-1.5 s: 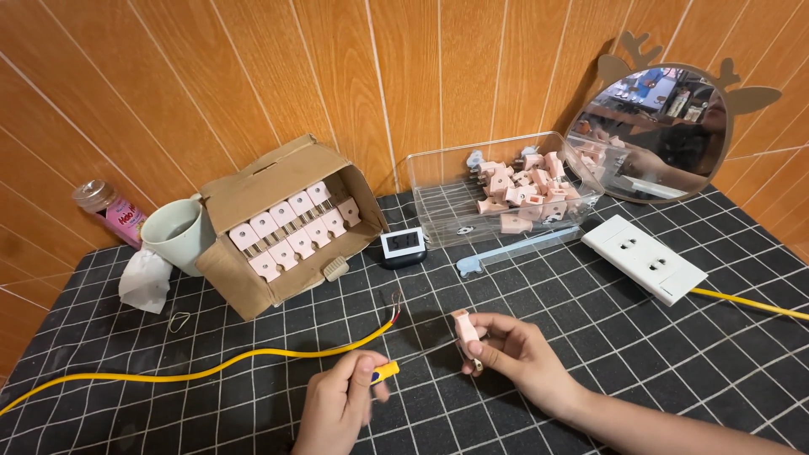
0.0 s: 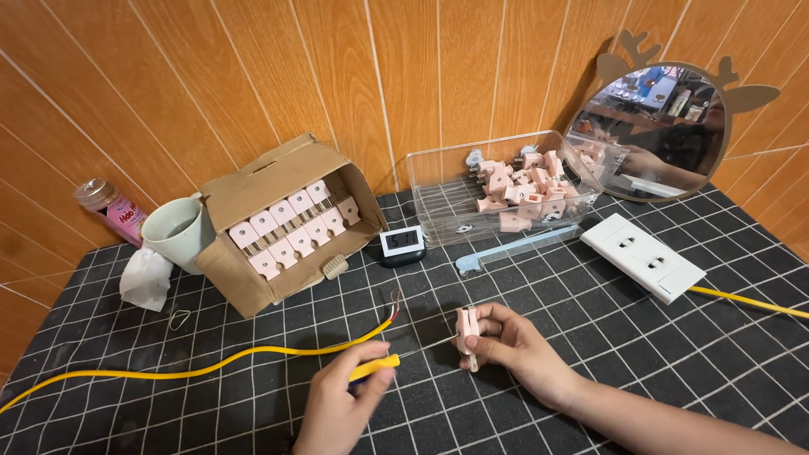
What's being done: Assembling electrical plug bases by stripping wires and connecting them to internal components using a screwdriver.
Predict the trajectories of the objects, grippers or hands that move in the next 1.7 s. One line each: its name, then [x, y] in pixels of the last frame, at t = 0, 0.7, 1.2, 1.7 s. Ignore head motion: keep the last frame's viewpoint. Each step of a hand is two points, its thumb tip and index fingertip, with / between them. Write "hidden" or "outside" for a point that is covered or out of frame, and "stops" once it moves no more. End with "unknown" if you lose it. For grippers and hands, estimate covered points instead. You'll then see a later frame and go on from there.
pink electrical plug: [468, 335] [476, 324] [475, 327] [501, 289]
left hand: [383, 364]/[391, 350] [366, 352]/[380, 348] [369, 353]/[381, 349] [372, 355]/[385, 355]
right hand: [467, 341]/[460, 320] [471, 343]/[472, 309] [468, 353]/[463, 316] [503, 304]/[498, 277]

